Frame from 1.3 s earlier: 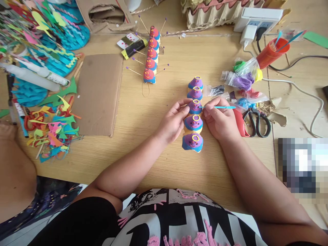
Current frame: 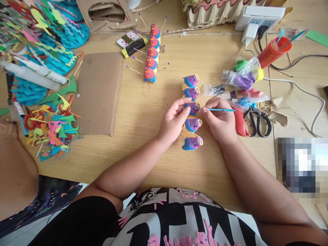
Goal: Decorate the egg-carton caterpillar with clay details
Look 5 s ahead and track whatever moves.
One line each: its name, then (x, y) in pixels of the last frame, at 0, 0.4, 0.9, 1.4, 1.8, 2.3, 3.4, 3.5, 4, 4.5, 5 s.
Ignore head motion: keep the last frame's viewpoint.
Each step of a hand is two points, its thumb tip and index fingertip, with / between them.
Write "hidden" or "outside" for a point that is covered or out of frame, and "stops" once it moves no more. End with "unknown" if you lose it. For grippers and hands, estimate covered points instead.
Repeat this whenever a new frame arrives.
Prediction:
right hand: (200, 108)/(205, 111) (200, 108)/(204, 112) (200, 109)/(204, 112) (200, 109)/(205, 113) (200, 108)/(205, 111) (199, 109)/(205, 113) (200, 109)/(206, 112) (200, 109)/(206, 112) (207, 104)/(209, 107) (207, 104)/(209, 107) (203, 107)/(204, 108)

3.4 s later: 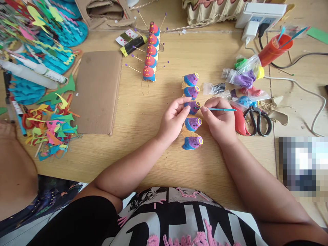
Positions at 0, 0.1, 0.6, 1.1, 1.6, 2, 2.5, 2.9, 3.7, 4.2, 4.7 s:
purple and blue egg-carton caterpillar: (193, 110) (193, 110) (194, 109) (196, 108) (197, 108) (191, 110) (190, 111) (190, 112) (183, 119) (186, 126) (186, 126)
thin blue sculpting tool: hidden (217, 109) (223, 104) (226, 104) (227, 105) (216, 109) (216, 111) (210, 118) (199, 132) stops
small clear bag of black clay: (217, 88) (217, 88) (217, 88) (217, 88) (217, 88) (217, 88) (217, 88) (217, 88) (217, 88) (221, 92) (206, 120)
left hand: (191, 105)/(190, 99) (191, 105)/(190, 99) (191, 105)/(191, 98) (192, 105)/(193, 99) (186, 107)/(191, 100) (182, 106)/(189, 101) (180, 106)/(186, 99) (181, 105)/(187, 98) (179, 104)/(184, 96) (183, 102)/(187, 96) (199, 112)/(198, 107)
right hand: (200, 107)/(206, 111) (200, 107)/(206, 111) (207, 102)/(209, 106) (207, 103)/(209, 106) (203, 106)/(204, 107) (199, 107)/(200, 109) (205, 104)/(199, 103) (203, 111)/(194, 105) (211, 99)/(211, 85) (223, 89)/(219, 91) (213, 112)/(212, 113)

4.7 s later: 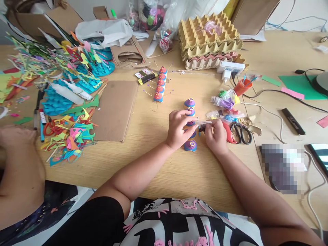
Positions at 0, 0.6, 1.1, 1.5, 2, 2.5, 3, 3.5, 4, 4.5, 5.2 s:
small clear bag of black clay: (202, 126) (202, 127) (205, 126) (204, 123) (205, 125) (204, 128) (202, 130) (202, 129) (202, 129) (215, 119) (209, 122)
left hand: (196, 123)/(195, 120) (199, 126)/(195, 126) (194, 121)/(192, 121) (195, 123)/(194, 123) (196, 125)/(199, 123) (200, 129)/(201, 124) (199, 129)/(198, 129) (199, 129)/(202, 127) (198, 128)/(199, 129) (185, 115)/(186, 114) (185, 115)/(189, 118)
right hand: (206, 124)/(206, 125) (204, 126)/(205, 128) (201, 125)/(201, 127) (203, 123)/(205, 128) (206, 124)/(206, 131) (205, 127)/(205, 134) (203, 129)/(205, 137) (202, 129)/(200, 130) (202, 128)/(202, 132) (214, 119)/(211, 123) (204, 123)/(208, 123)

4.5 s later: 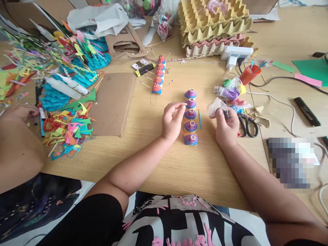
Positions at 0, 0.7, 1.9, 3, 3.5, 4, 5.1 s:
small clear bag of black clay: (218, 109) (211, 113) (208, 118) (204, 121) (203, 124) (218, 104) (214, 96)
tiny piece of black clay: hidden (186, 109) (196, 115) hidden hidden hidden (198, 116)
left hand: (185, 106)/(186, 106) (185, 106)/(190, 110) (197, 114)/(195, 114) (200, 119)/(199, 120) (202, 120)/(199, 122) (191, 109)/(191, 105) (199, 117)/(198, 110)
right hand: (217, 110)/(213, 115) (206, 115)/(210, 115) (205, 118)/(204, 118) (207, 118)/(204, 120) (207, 118)/(205, 122) (220, 107)/(221, 103) (198, 120)/(197, 116)

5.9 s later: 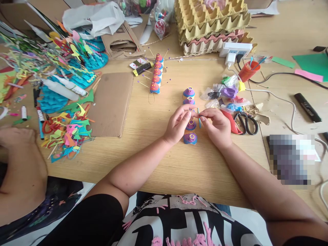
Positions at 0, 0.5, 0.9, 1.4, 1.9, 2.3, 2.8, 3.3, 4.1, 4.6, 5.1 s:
tiny piece of black clay: (200, 117) (207, 116) (203, 114) (201, 119) (200, 118) (201, 119) (201, 119) (201, 119) (200, 117) (200, 117) hidden
left hand: (190, 112)/(195, 108) (161, 96)/(182, 108) (170, 94)/(179, 107) (202, 122)/(201, 117) (197, 116)/(198, 108) (180, 104)/(178, 101) (188, 108)/(188, 107) (200, 120)/(202, 118) (199, 118)/(200, 118) (199, 117)/(199, 116) (195, 113)/(195, 111)
right hand: (200, 117)/(199, 116) (210, 112)/(206, 122) (202, 115)/(204, 114) (202, 116)/(202, 126) (201, 116)/(202, 121) (202, 114)/(202, 120) (207, 111)/(203, 125) (202, 116)/(200, 130) (200, 116)/(198, 124) (201, 116)/(201, 118) (203, 113)/(203, 114)

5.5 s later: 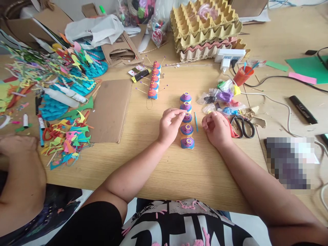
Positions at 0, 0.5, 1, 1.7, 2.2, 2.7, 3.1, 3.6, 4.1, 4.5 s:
left hand: (184, 112)/(185, 113) (179, 107)/(177, 110) (176, 105)/(179, 108) (180, 106)/(180, 110) (176, 103)/(176, 110) (180, 105)/(178, 108) (178, 104)/(178, 108) (181, 105)/(178, 110) (176, 104)/(176, 110) (176, 104)/(179, 108)
right hand: (211, 109)/(209, 121) (201, 112)/(201, 116) (192, 106)/(195, 112) (192, 103)/(197, 109) stops

